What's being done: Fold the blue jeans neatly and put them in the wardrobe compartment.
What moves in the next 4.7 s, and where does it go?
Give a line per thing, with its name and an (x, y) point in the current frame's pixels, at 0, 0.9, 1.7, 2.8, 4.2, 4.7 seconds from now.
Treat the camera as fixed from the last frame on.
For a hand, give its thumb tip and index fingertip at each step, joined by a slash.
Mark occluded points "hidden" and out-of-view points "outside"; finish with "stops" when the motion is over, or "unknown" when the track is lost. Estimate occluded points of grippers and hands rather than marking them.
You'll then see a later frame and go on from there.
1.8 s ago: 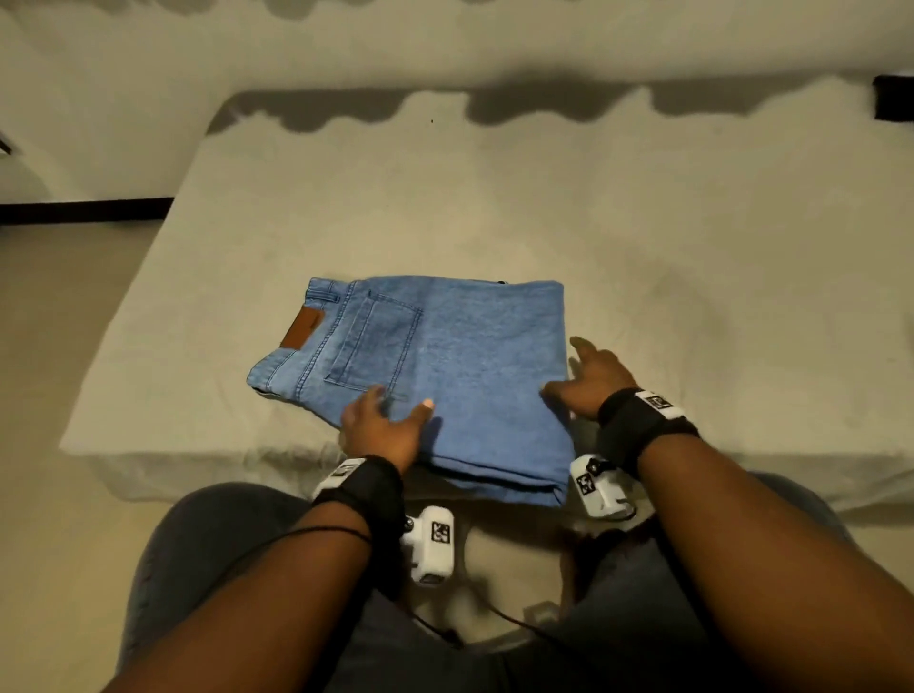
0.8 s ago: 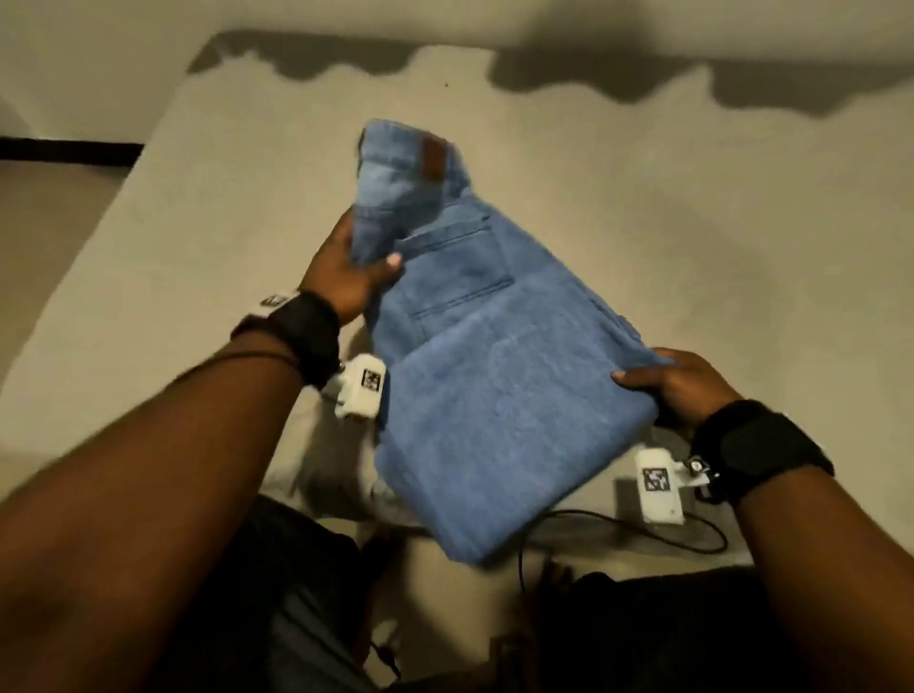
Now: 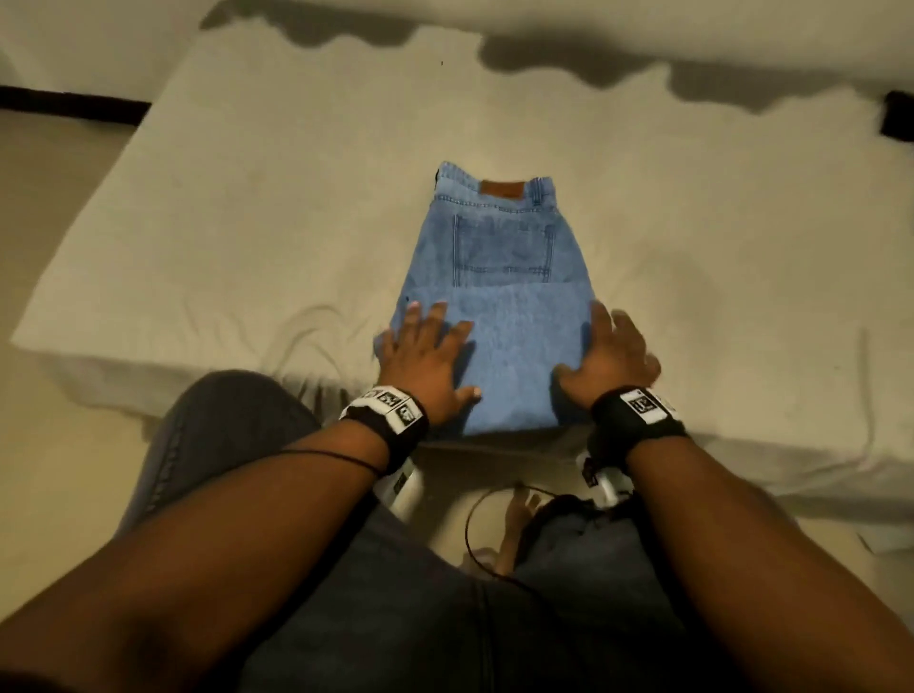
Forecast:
blue jeans: (497, 307) (499, 300) (497, 295) (477, 316) (483, 340) (486, 339)
left hand: (480, 389)/(467, 315) (494, 379)/(468, 299) (422, 381)/(439, 336) (407, 266)/(378, 234) (402, 285)/(384, 269) (412, 262)/(393, 269)
right hand: (555, 367)/(597, 303) (522, 344)/(558, 287) (585, 391)/(574, 358) (567, 279)/(591, 270) (607, 317)/(613, 324) (594, 292)/(602, 314)

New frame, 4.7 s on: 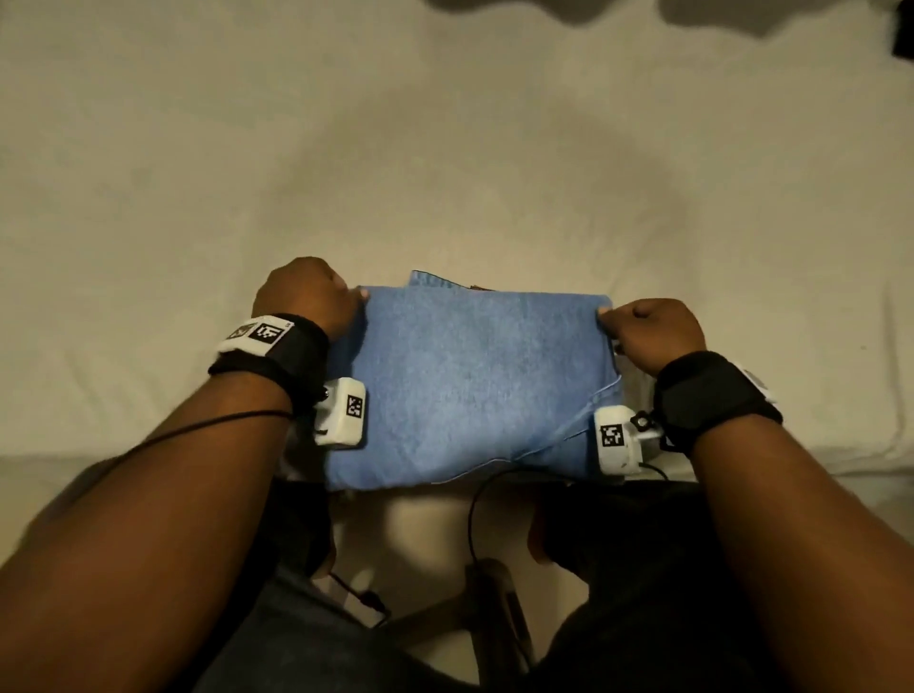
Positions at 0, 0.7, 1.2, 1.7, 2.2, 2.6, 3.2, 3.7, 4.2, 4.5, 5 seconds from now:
blue jeans: (471, 379) (469, 382) (476, 380) (473, 380) (474, 378) (472, 367) (472, 367) (472, 367) (466, 383) (477, 359) (493, 371)
left hand: (365, 287)/(342, 297) (360, 290)/(344, 266) (362, 278)/(339, 313) (356, 264)/(350, 314) (349, 258)/(338, 302) (487, 436)/(475, 320) (442, 385)/(394, 274) (471, 535)/(486, 404) (388, 477)/(384, 403) (367, 407)/(349, 354) (330, 221)/(286, 172)
right hand: (599, 308)/(609, 332) (604, 310)/(604, 328) (603, 307)/(602, 318) (601, 308)/(591, 319) (613, 305)/(612, 315) (457, 414)/(496, 326) (501, 373)/(556, 291) (487, 505)/(479, 397) (555, 492)/(556, 387) (616, 412)/(622, 360) (642, 292)/(664, 271)

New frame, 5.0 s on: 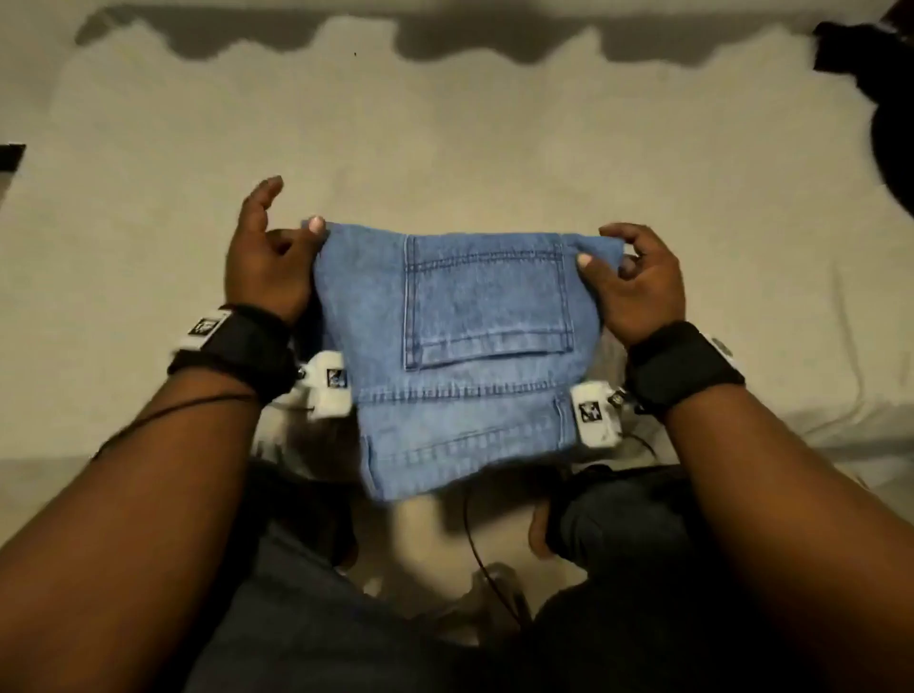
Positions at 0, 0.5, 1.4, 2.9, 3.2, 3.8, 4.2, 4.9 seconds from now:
blue jeans: (464, 343) (447, 333) (451, 348) (453, 321) (453, 320) (450, 288) stops
left hand: (316, 221)/(280, 187) (429, 363)/(379, 355) (411, 360)/(373, 364) (360, 239)/(353, 278) (352, 242)/(338, 281) (477, 331)/(456, 240) (472, 345)/(432, 267) (439, 442)/(444, 342)
right hand: (581, 262)/(600, 244) (539, 336)/(558, 354) (539, 374)/(560, 362) (563, 248)/(569, 269) (569, 259)/(575, 288) (483, 282)/(511, 230) (474, 324)/(512, 256) (491, 408)/(493, 304)

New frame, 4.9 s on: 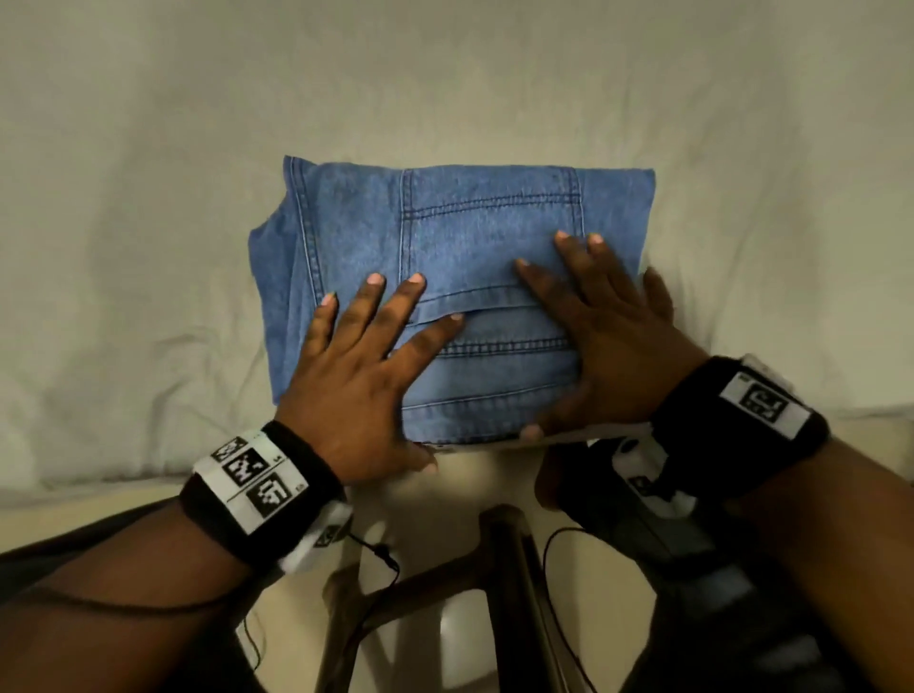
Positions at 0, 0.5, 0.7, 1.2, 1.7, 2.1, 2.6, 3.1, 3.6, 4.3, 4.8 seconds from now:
blue jeans: (457, 293) (452, 322) (459, 325) (448, 313) (445, 373) (450, 414) (453, 375) (459, 349) (464, 328) (450, 313) (450, 313)
left hand: (448, 476)/(451, 321) (330, 267)/(266, 247) (347, 287)/(324, 276) (230, 285)/(279, 251) (323, 412)/(271, 404) (281, 471)/(248, 441) (236, 362)/(263, 397) (266, 211)/(259, 257) (276, 191)/(246, 193) (450, 349)/(386, 211) (493, 467)/(463, 330)
right hand: (524, 437)/(529, 260) (576, 258)/(580, 254) (576, 242)/(577, 232) (666, 311)/(661, 300) (602, 415)/(633, 387) (643, 454)/(678, 427) (622, 360)/(648, 323) (622, 245)/(635, 266) (646, 205)/(649, 229) (472, 343)/(525, 215) (449, 421)/(475, 293)

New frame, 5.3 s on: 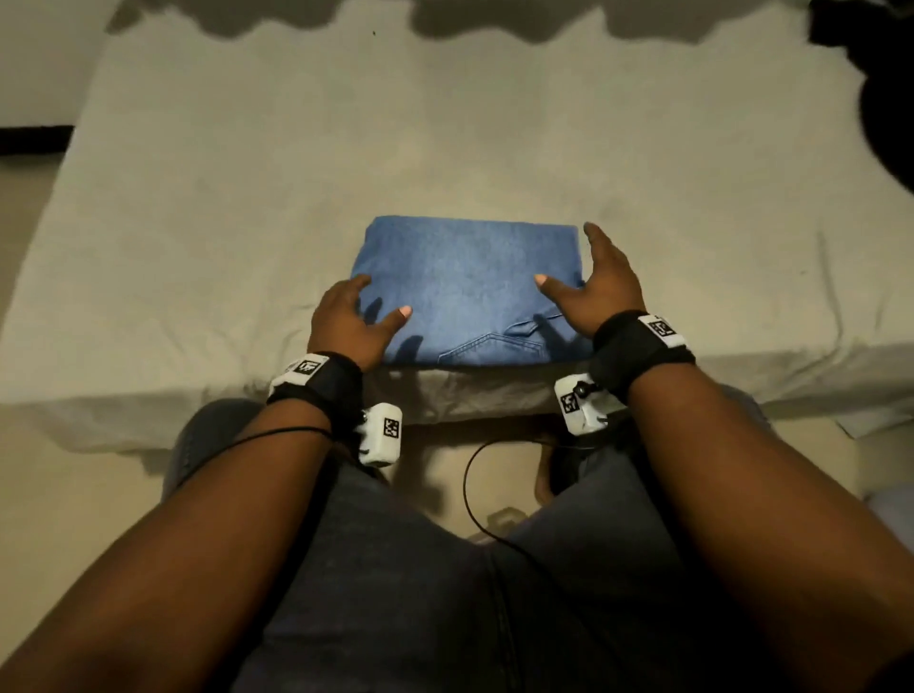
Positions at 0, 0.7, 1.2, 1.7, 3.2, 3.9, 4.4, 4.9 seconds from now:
blue jeans: (468, 291) (477, 288) outside outside hidden hidden hidden hidden
left hand: (407, 313)/(367, 282) (430, 273)/(412, 273) outside unknown
right hand: (544, 276)/(591, 227) (540, 292)/(550, 284) outside outside unknown

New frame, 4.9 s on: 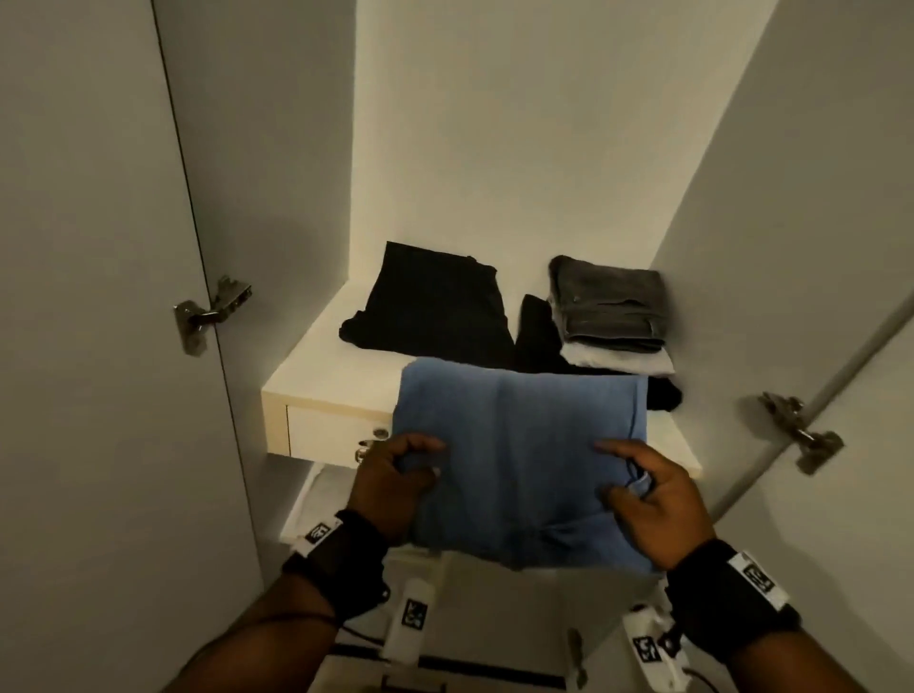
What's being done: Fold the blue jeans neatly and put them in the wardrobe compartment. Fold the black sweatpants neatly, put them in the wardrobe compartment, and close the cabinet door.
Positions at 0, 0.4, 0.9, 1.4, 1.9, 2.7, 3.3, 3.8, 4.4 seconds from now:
blue jeans: (521, 464) (475, 329) (440, 292) (433, 290) (433, 290) (433, 290) hidden hidden hidden
left hand: (433, 472)/(443, 458) (408, 319)/(415, 303) (394, 265)/(387, 241) (427, 329)/(420, 278) (465, 434)/(450, 370) outside outside outside unknown
right hand: (604, 495)/(589, 458) (546, 338)/(540, 307) (480, 288)/(501, 270) (446, 339)/(458, 287) (452, 442)/(464, 386) outside outside unknown

